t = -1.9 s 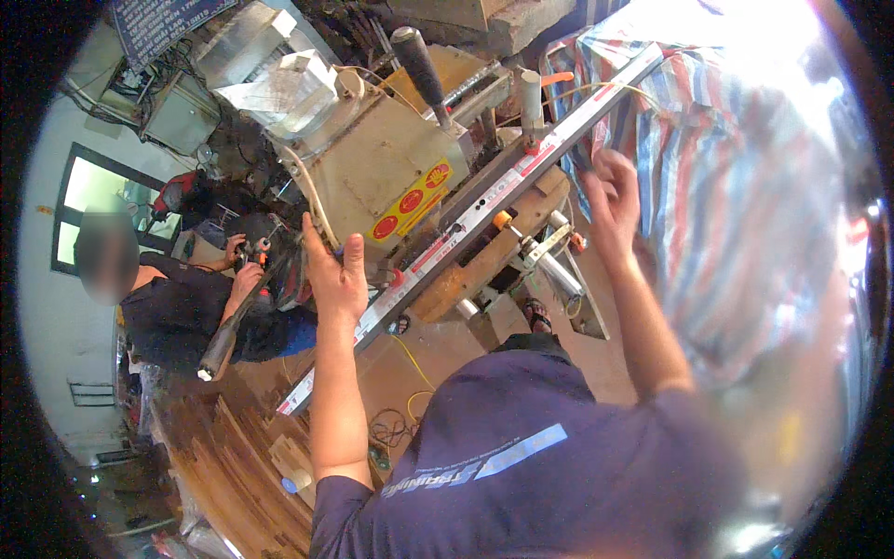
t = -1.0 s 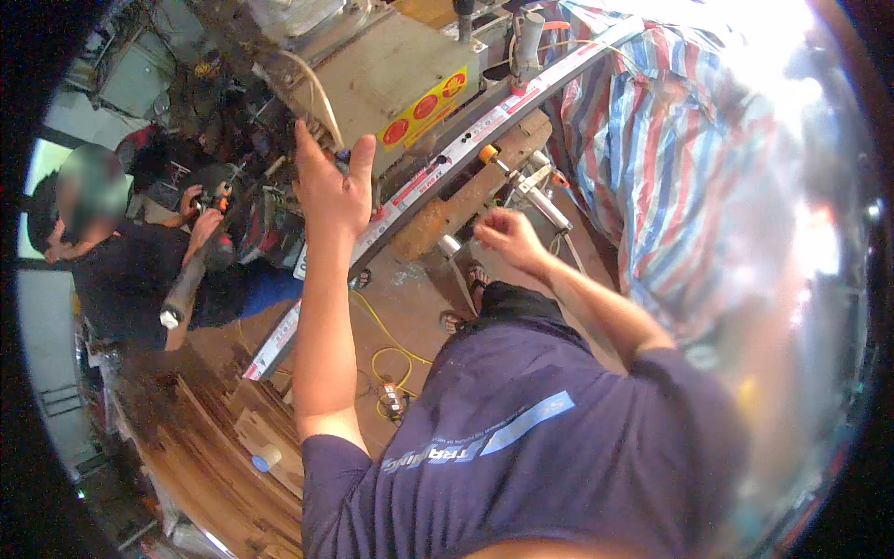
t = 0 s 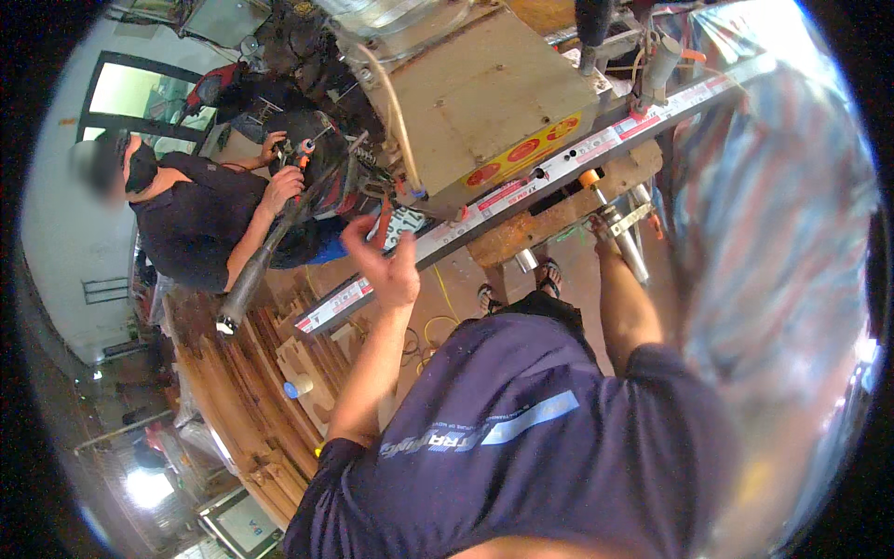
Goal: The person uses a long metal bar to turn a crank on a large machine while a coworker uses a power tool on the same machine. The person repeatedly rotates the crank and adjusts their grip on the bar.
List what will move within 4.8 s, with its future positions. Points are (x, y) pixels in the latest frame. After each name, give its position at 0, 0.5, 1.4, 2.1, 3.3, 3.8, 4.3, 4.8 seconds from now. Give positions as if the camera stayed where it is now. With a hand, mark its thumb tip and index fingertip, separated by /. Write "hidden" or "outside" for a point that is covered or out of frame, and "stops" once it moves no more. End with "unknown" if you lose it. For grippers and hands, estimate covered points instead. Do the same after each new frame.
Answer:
metal clamp cylinder with orange lever: (401, 224) (417, 193) (424, 191) (443, 181) (439, 175) (432, 190) (424, 199) (420, 210)
left hand: (406, 225)/(364, 206) (443, 210)/(413, 185) (443, 204)/(422, 181) (429, 263)/(396, 236) (433, 162)/(454, 165) (435, 176)/(452, 173) (437, 172)/(448, 172) (425, 195)/(428, 187)
right hand: (592, 215)/(597, 219) (595, 204)/(600, 209) (522, 241)/(523, 240) (464, 184)/(467, 208) (469, 169)/(475, 173) (468, 188)/(471, 191) (467, 187)/(471, 195) (491, 233)/(490, 238)

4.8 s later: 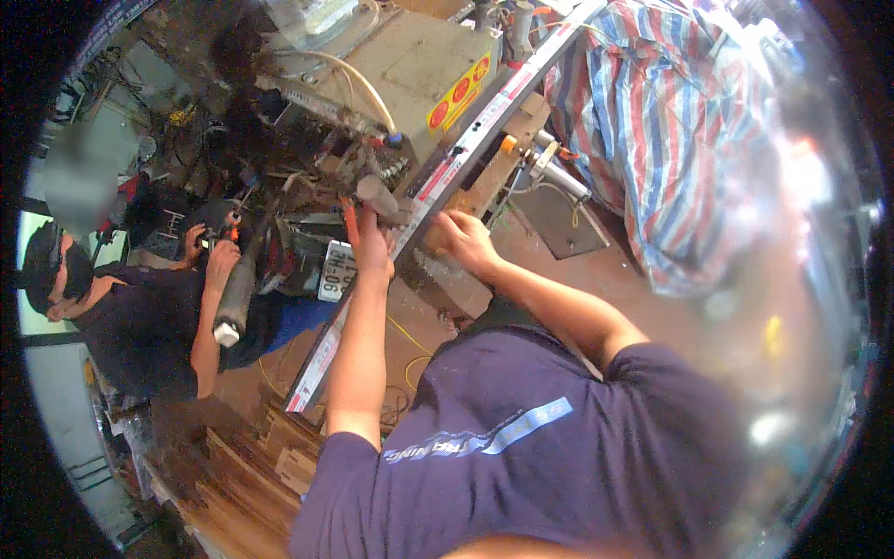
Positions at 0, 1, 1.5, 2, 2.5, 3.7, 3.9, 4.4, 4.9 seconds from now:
long metal lever bar with black grip: (247, 266) (247, 266) (247, 266) (247, 266) (247, 266) (247, 266) (247, 266) (247, 266) (263, 296)
beige machine head with black handle: (412, 70) (412, 70) (412, 70) (412, 70) (412, 70) (412, 70) (412, 70) (411, 43) (424, 49)
left hand: (368, 207)/(366, 202) (392, 304)/(347, 277) (392, 299)/(350, 275) (396, 288)/(360, 264) (390, 292)/(363, 266) (379, 295)/(338, 285) (310, 327)/(288, 327) (249, 363)/(218, 266) (288, 280)/(270, 305)
right hand: (439, 217)/(439, 227) (516, 178)/(518, 178) (517, 185)/(517, 180) (523, 177)/(525, 176) (520, 178)/(524, 177) (529, 142)/(530, 157) outside outside outside

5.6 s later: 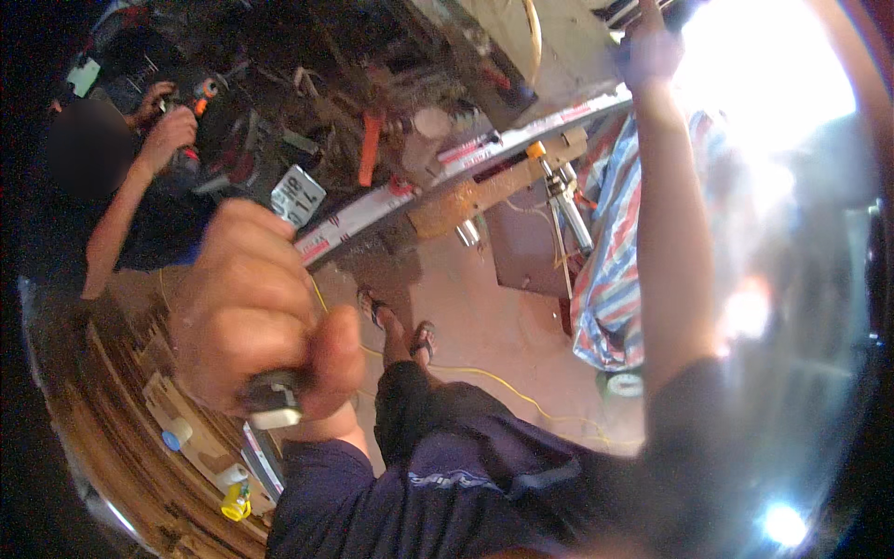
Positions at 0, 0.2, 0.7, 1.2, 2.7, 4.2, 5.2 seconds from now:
long metal lever bar with black grip: (258, 224) (265, 220) (292, 248) (326, 249) (357, 252) (350, 241) (339, 245)
beige machine head with black handle: (559, 42) (559, 62) (557, 67) (564, 41) (548, 83) (524, 56) (492, 59)
left hand: (362, 308)/(306, 335) (368, 333)/(318, 355) (407, 377)/(366, 391) (439, 399)/(404, 415) (441, 392)/(423, 395) (449, 399)/(427, 396) (435, 401)/(416, 392)
right hand: outside/(635, 8) outside/(628, 4) outside/(632, 0) outside (645, 2)/(638, 22) (616, 19)/(608, 38) (602, 13)/(593, 36)

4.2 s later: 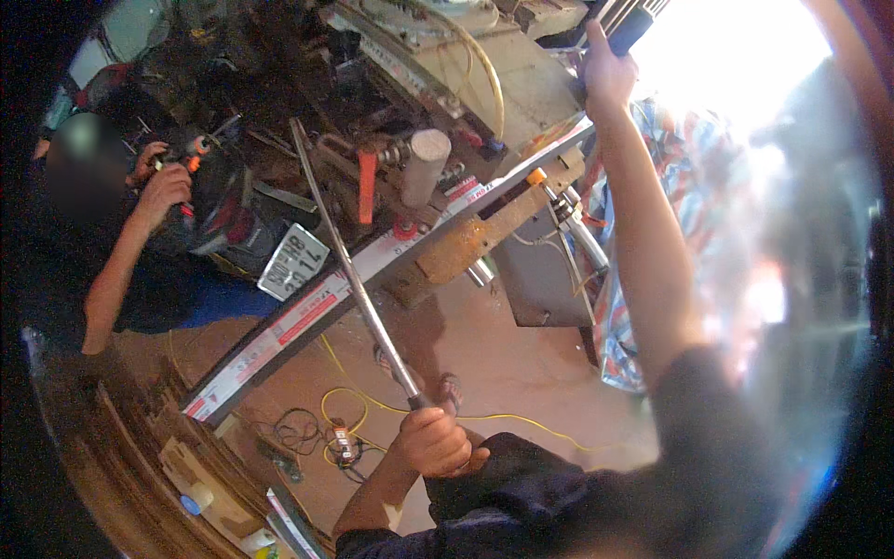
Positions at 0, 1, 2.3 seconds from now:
beige machine head with black handle: (510, 77) (479, 85) (488, 90)
left hand: (484, 449)/(460, 448) (469, 453)/(448, 446) (456, 452)/(455, 440)

